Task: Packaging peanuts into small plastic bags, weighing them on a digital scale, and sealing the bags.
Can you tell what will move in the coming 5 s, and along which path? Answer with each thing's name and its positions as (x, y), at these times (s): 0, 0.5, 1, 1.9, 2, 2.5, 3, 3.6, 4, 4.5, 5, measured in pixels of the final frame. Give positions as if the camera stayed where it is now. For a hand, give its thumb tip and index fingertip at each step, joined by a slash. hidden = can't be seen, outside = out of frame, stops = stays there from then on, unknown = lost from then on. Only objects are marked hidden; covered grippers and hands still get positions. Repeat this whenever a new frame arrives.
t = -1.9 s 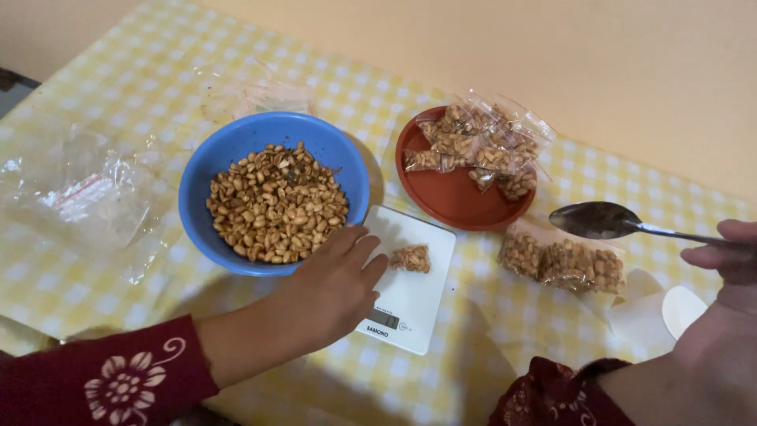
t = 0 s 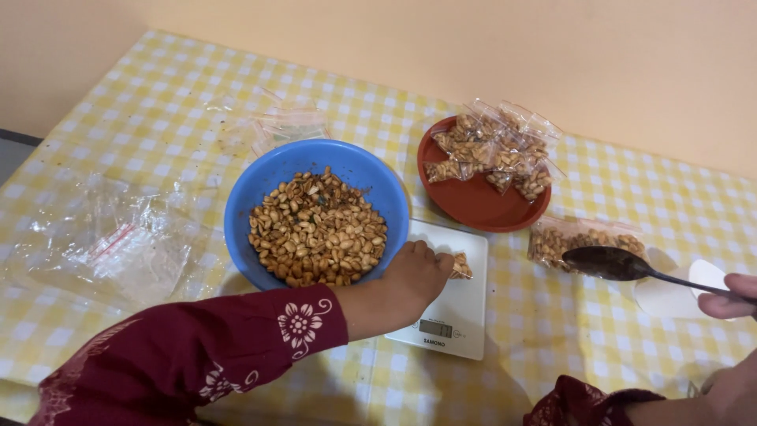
metal spoon: hidden (649, 278) (658, 277) (412, 250) (415, 250) (417, 250) (430, 211) (412, 221) (396, 246) (423, 206) (477, 201)
small zip bag of peanuts: (457, 266) (464, 269) (467, 271) (365, 309) (363, 314) (359, 308) (332, 275) (335, 271) (341, 286) (330, 279) (396, 299)
left hand: (406, 305)/(435, 263) (447, 296)/(452, 260) (448, 286)/(456, 262) (391, 288)/(383, 250) (387, 289)/(383, 251) (386, 289)/(390, 258) (351, 242)/(359, 233) (345, 231)/(356, 227) (363, 250)/(377, 253) (341, 249)/(355, 244) (423, 318)/(424, 274)

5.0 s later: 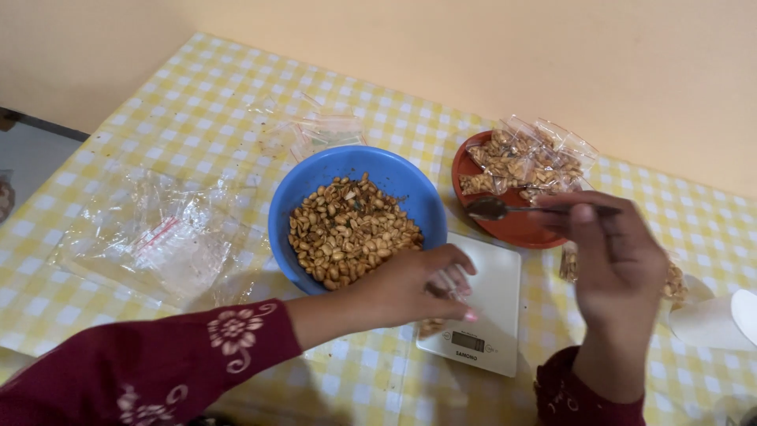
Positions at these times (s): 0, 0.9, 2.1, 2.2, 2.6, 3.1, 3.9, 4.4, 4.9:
metal spoon: (535, 209) (620, 226) (624, 237) (625, 237) (623, 239) (625, 256) (479, 279) (464, 266) (489, 220)
small zip bag of peanuts: (440, 303) (477, 294) (477, 294) (477, 294) (477, 294) (483, 309) (433, 327) (413, 321) (395, 300)
left hand: (471, 323)/(470, 280) (451, 332)/(466, 302) (457, 323)/(458, 277) (456, 323)/(458, 277) (457, 319)/(465, 276) (477, 332)/(488, 289) (448, 294)/(439, 243) (437, 280)/(439, 254) (405, 262)/(411, 246)
right hand: (581, 206)/(564, 202) (691, 218)/(664, 219) (697, 233)/(671, 229) (693, 231)/(668, 228) (692, 235)/(667, 232) (697, 246)/(672, 244) (519, 253)/(496, 261) (493, 224)/(479, 237) (532, 197)/(515, 195)

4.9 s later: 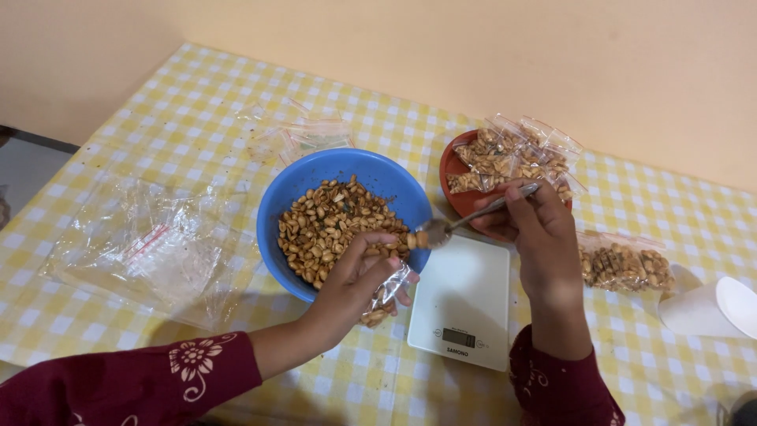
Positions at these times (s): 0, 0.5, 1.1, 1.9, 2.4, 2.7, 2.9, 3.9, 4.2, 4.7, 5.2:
metal spoon: (475, 215) (502, 200) (573, 212) (594, 226) (587, 232) (586, 234) (585, 236) (618, 262) (636, 272) (631, 279) (624, 283)
small zip bag of peanuts: (386, 296) (417, 310) (501, 278) (474, 285) stops
left hand: (393, 258)/(399, 243) (443, 311)/(433, 268) (515, 292)/(517, 250) (445, 324)/(447, 280) (448, 323)/(447, 278) (447, 322)/(445, 277) (447, 322)/(446, 277) (466, 313)/(448, 263) (470, 314)/(451, 265) (477, 316)/(467, 260) (468, 321)/(466, 260)
right hand: (515, 191)/(500, 190) (547, 193)/(531, 195) (640, 209)/(618, 209) (668, 222)/(643, 219) (665, 225)/(638, 223) (659, 228)/(635, 224) (660, 229)/(635, 223) (714, 267)/(692, 251) (745, 284)/(711, 259) (749, 289)/(710, 270) outside/(723, 279)

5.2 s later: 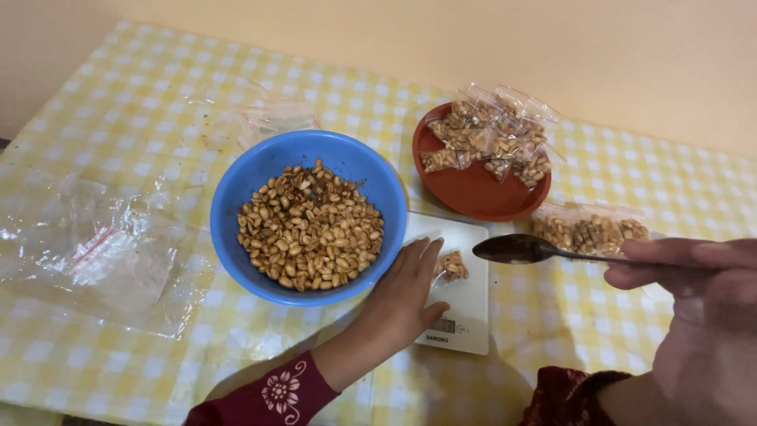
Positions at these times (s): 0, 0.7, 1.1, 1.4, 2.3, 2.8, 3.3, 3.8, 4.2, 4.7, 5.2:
metal spoon: (597, 259) (602, 254) (617, 249) (557, 274) (452, 234) (466, 217) (439, 187) (441, 184) (450, 183) (474, 184) (496, 185)
small zip bag of peanuts: (448, 267) (448, 267) (448, 267) (446, 287) (406, 289) (404, 288) (437, 296) (445, 284) (451, 264) stops
left hand: (444, 306)/(438, 243) (434, 295)/(430, 245) (434, 292)/(431, 242) (465, 300)/(451, 256) (412, 252)/(421, 232) (409, 254)/(421, 234) (460, 307)/(446, 274) (446, 279)/(445, 256) (444, 279)/(442, 260) (442, 292)/(434, 251) (443, 298)/(431, 245)
right hand: (746, 304)/(699, 249) (745, 314)/(714, 236) (739, 314)/(695, 241) (622, 265)/(606, 258) (480, 193)/(467, 206) (493, 173)/(480, 177) (472, 170)/(461, 178) (476, 178)/(457, 176) (487, 177)/(470, 176) (510, 179)/(494, 179) (535, 179)/(518, 177)

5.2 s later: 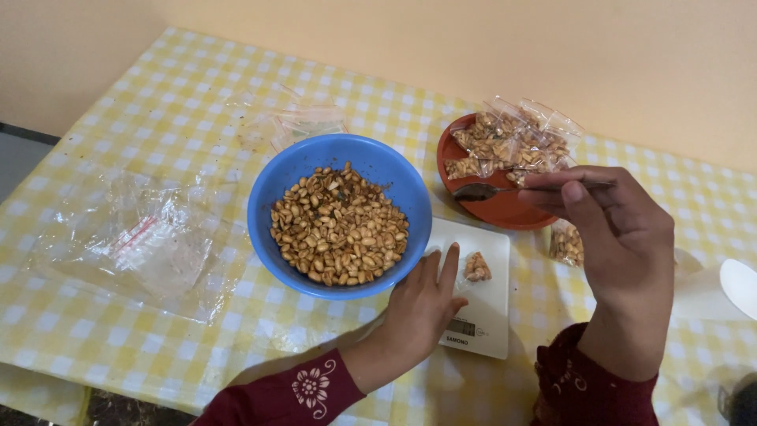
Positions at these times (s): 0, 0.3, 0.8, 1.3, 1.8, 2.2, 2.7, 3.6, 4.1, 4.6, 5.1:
metal spoon: (526, 189) (526, 190) (473, 211) (393, 240) stops
small zip bag of peanuts: (473, 266) (473, 266) (473, 266) (467, 277) (467, 273) (471, 277) (469, 285) (479, 304) (473, 292) stops
left hand: (462, 302)/(454, 249) (465, 301)/(454, 248) (469, 298)/(452, 245) (454, 289)/(459, 246) (457, 277)/(465, 240) (469, 286)/(463, 251) (465, 280)/(457, 249) (476, 296)/(474, 269) (471, 294)/(467, 271) (469, 293)/(469, 264) (475, 300)/(472, 266)
right hand: (566, 183)/(549, 182) (567, 184)/(550, 182) (505, 199)/(487, 195) (423, 215)/(422, 208) (473, 298)/(468, 283) (476, 295)/(469, 290) (480, 298)/(480, 294) (482, 300)/(484, 301) (481, 298)/(477, 293) (482, 300)/(474, 289) (489, 302)/(483, 299)

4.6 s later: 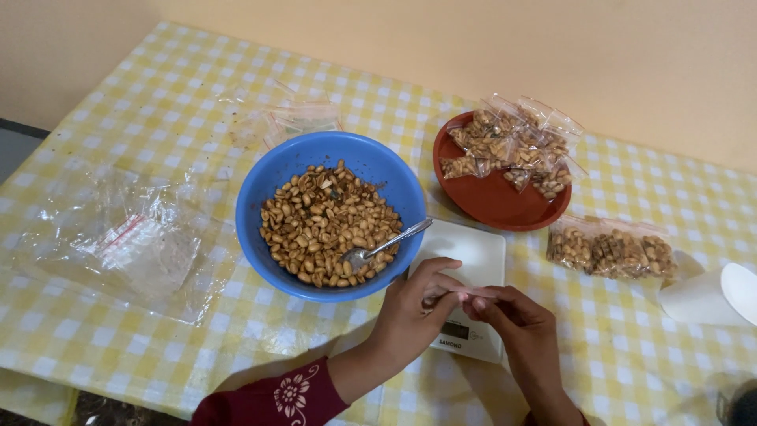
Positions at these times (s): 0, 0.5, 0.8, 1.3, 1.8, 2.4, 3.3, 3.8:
small zip bag of peanuts: (467, 295) (468, 297) (467, 295) (463, 298) (464, 317) (484, 319) (480, 293) (482, 296)
left hand: (462, 295)/(462, 265) (467, 302)/(465, 267) (468, 303)/(463, 266) (474, 307)/(467, 267) (480, 318)/(463, 279) (475, 310)/(452, 275) (472, 308)/(463, 259) (482, 324)/(480, 306)
right hand: (475, 303)/(467, 291) (482, 305)/(476, 301) (488, 304)/(474, 300) (489, 305)/(477, 299) (495, 318)/(491, 317) (515, 310)/(508, 309) (477, 313)/(480, 290) (490, 308)/(498, 303)

